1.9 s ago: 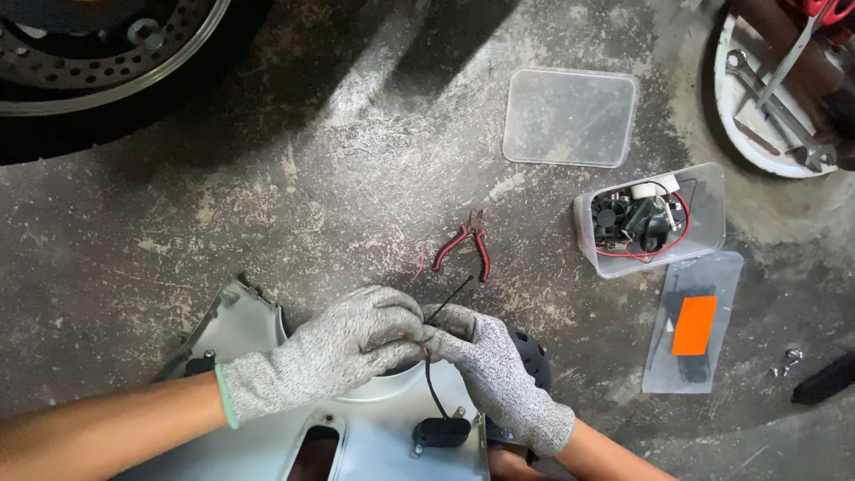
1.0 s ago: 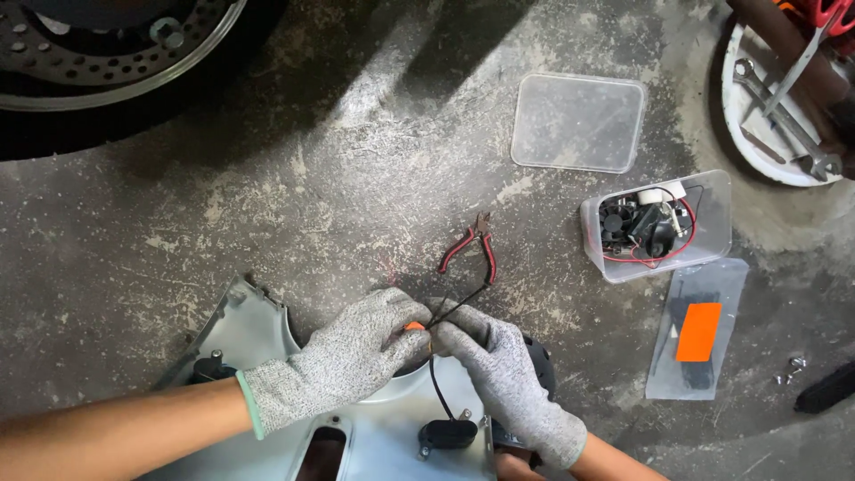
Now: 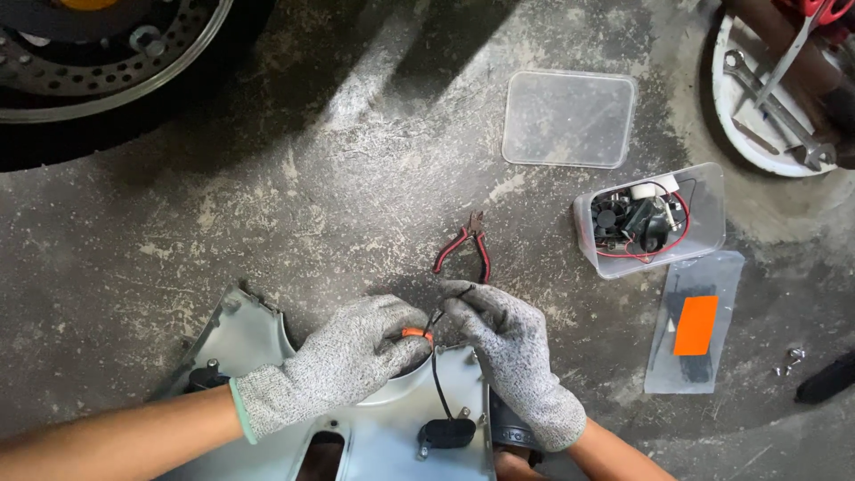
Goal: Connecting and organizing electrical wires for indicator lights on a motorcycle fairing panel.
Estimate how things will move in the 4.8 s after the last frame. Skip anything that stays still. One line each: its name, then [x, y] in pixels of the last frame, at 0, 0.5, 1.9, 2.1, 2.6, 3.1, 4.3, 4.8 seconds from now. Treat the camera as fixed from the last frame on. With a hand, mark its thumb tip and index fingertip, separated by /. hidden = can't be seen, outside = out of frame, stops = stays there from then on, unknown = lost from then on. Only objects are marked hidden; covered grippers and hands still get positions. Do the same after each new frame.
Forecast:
black zip tie: [440, 314] [438, 317] [428, 323] [428, 322] [423, 323] [425, 318] [440, 329] [440, 331]
right hand: [454, 309]/[447, 291] [455, 301]/[451, 273] [439, 324]/[434, 291] [441, 324]/[432, 288] [444, 336]/[429, 300] [445, 341]/[424, 304] [449, 347]/[449, 369] [459, 338]/[460, 375]

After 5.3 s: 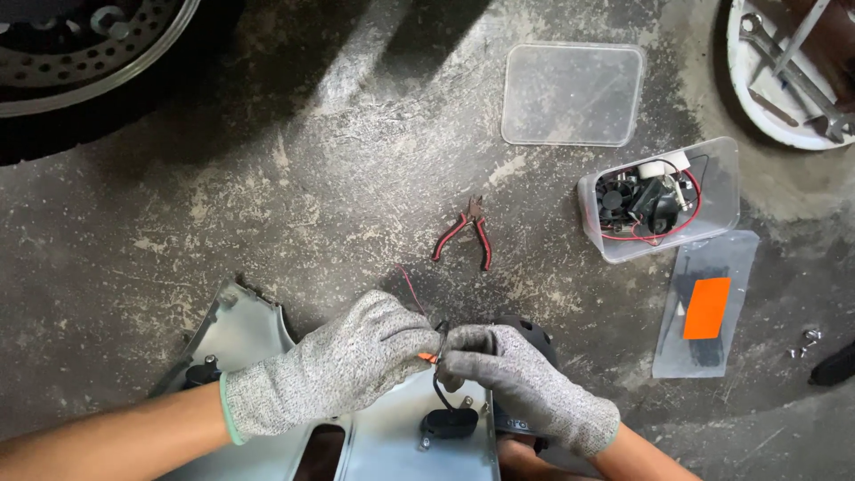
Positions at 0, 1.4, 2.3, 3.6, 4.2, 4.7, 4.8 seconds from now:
black zip tie: [442, 339] [444, 365] [435, 337] [454, 351] [450, 349] [435, 352] [436, 352]
orange connector with red and black wires: [427, 357] [435, 346] [420, 335] [437, 352] [429, 346] [419, 335] [418, 337]
left hand: [412, 373]/[431, 344] [390, 396]/[430, 369] [414, 386]/[421, 367] [405, 373]/[427, 335] [414, 366]/[421, 344] [414, 356]/[408, 345] [408, 357]/[407, 342]
right hand: [448, 366]/[452, 385] [448, 396]/[444, 387] [433, 396]/[434, 371] [487, 346]/[481, 321] [472, 364]/[459, 323] [459, 380]/[453, 348] [462, 379]/[458, 351]

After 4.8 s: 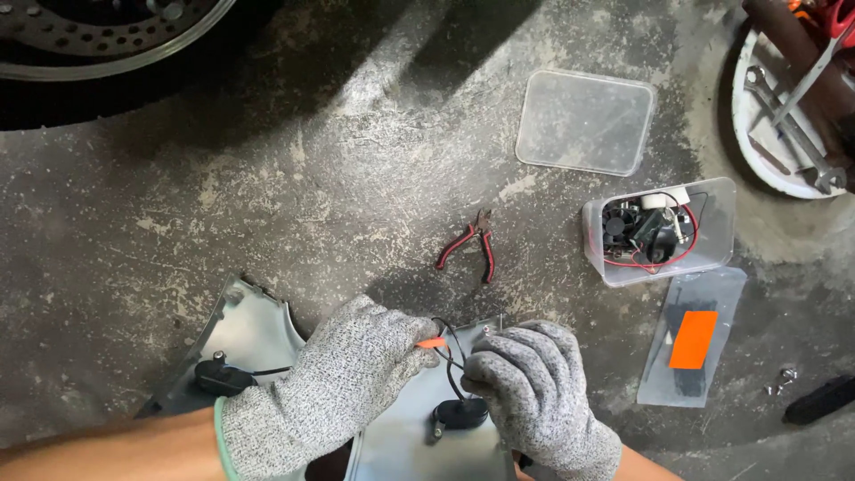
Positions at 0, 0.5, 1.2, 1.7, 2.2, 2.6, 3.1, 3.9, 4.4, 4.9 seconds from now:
black zip tie: [450, 359] [441, 368] [434, 350] [450, 336] [459, 326] [463, 318] [467, 314] [473, 308] [467, 325] [463, 332]
orange connector with red and black wires: [432, 343] [429, 336] [424, 335] [445, 347] [452, 353] [445, 348] [452, 354] [449, 352] [438, 357] [437, 352]
left hand: [421, 363]/[420, 349] [409, 357]/[412, 339] [405, 354]/[416, 331] [407, 366]/[419, 350] [410, 372]/[440, 340] [431, 352]/[451, 318] [436, 365]/[456, 331] [416, 380]/[448, 341] [436, 378]/[437, 345] [431, 376]/[429, 338]
right hand: [474, 388]/[474, 359] [477, 396]/[473, 369] [471, 376]/[447, 336] [482, 335]/[460, 302] [481, 294]/[480, 279] [481, 285]/[471, 287] [488, 298]/[458, 289] [493, 279]/[484, 271] [494, 292]/[479, 279] [503, 288]/[481, 276]

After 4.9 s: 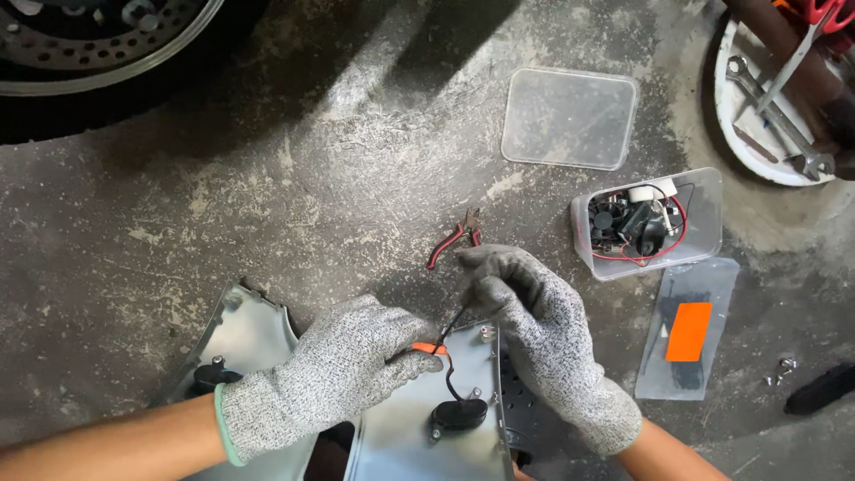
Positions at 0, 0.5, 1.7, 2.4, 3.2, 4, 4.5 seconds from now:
black zip tie: [452, 325] [452, 301] hidden [434, 335] [433, 356] [446, 357] [479, 316]
right hand: [489, 280]/[468, 269] [440, 336]/[441, 319] [447, 343]/[444, 324] [447, 326]/[442, 313] [442, 330]/[441, 323] [446, 324]/[448, 346] [459, 350]/[459, 339]

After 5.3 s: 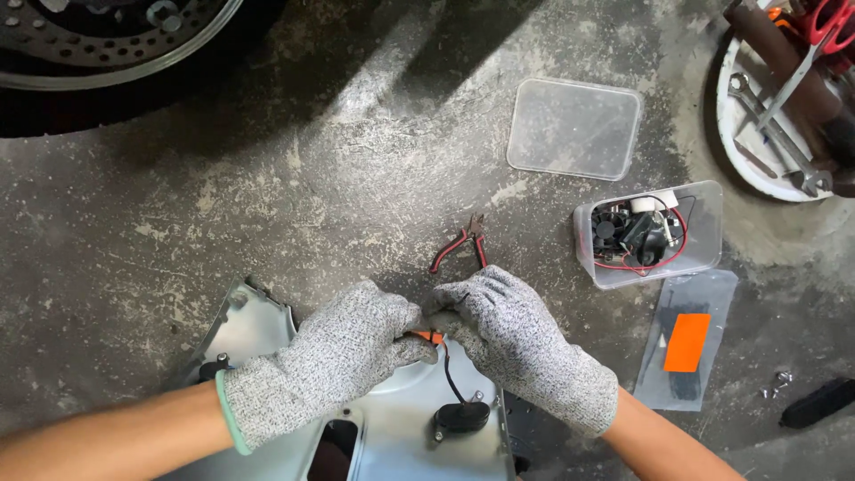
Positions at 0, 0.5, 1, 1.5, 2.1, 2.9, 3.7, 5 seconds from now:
black zip tie: [433, 333] [431, 296] [431, 294] [453, 293] [443, 295] [444, 290] hidden [504, 312]
orange connector with red and black wires: [426, 335] [419, 342] [414, 337] [419, 343] [429, 348] [432, 343] [408, 354] [479, 355]
left hand: [434, 365]/[415, 336] [435, 362]/[413, 347] [433, 356]/[416, 340] [440, 368]/[416, 352] [434, 375]/[426, 360] [415, 339]/[440, 281] [431, 333]/[429, 311] [338, 354]/[357, 302]
right hand: [442, 329]/[434, 317] [450, 328]/[438, 305] [435, 338]/[440, 311] [443, 325]/[443, 302] [441, 329]/[439, 309] [446, 334]/[451, 307] [421, 369]/[428, 347] [491, 353]/[472, 335]

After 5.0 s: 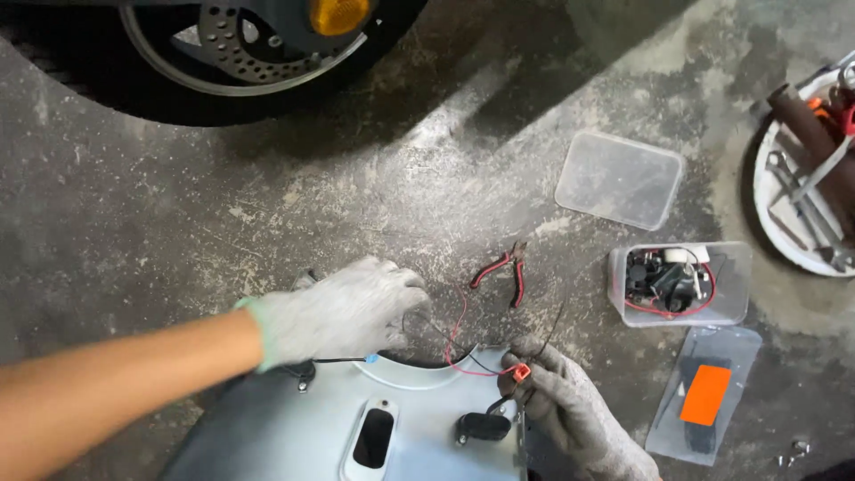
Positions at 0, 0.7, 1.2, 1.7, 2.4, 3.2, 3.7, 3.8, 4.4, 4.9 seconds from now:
black zip tie: [549, 334] [552, 342] [547, 342] [542, 342] hidden hidden hidden hidden [427, 313] [427, 313]
orange connector with red and black wires: [521, 371] [503, 374] [504, 367] [504, 356] [481, 381] [451, 394] [432, 379] [438, 354] [458, 333] [458, 341]
blue connector with black cable: [370, 358] [370, 358] [370, 358] [370, 358] [370, 358] hidden hidden hidden hidden [383, 278]
left hand: [401, 344]/[420, 302] [420, 333]/[403, 334] [411, 304]/[441, 296] [372, 398]/[361, 386] [408, 296]/[410, 300] [390, 368]/[398, 299] [412, 380]/[430, 339] [382, 308]/[384, 317] [361, 351]/[356, 335] [361, 317]/[360, 324]
right hand: [535, 370]/[515, 352] [530, 373]/[506, 358] [528, 357]/[504, 357] [536, 353]/[509, 349] [513, 404]/[491, 391] [502, 380]/[505, 376] [478, 292]/[449, 294] [486, 289]/[466, 307] [483, 311]/[476, 321] [498, 242]/[483, 235]

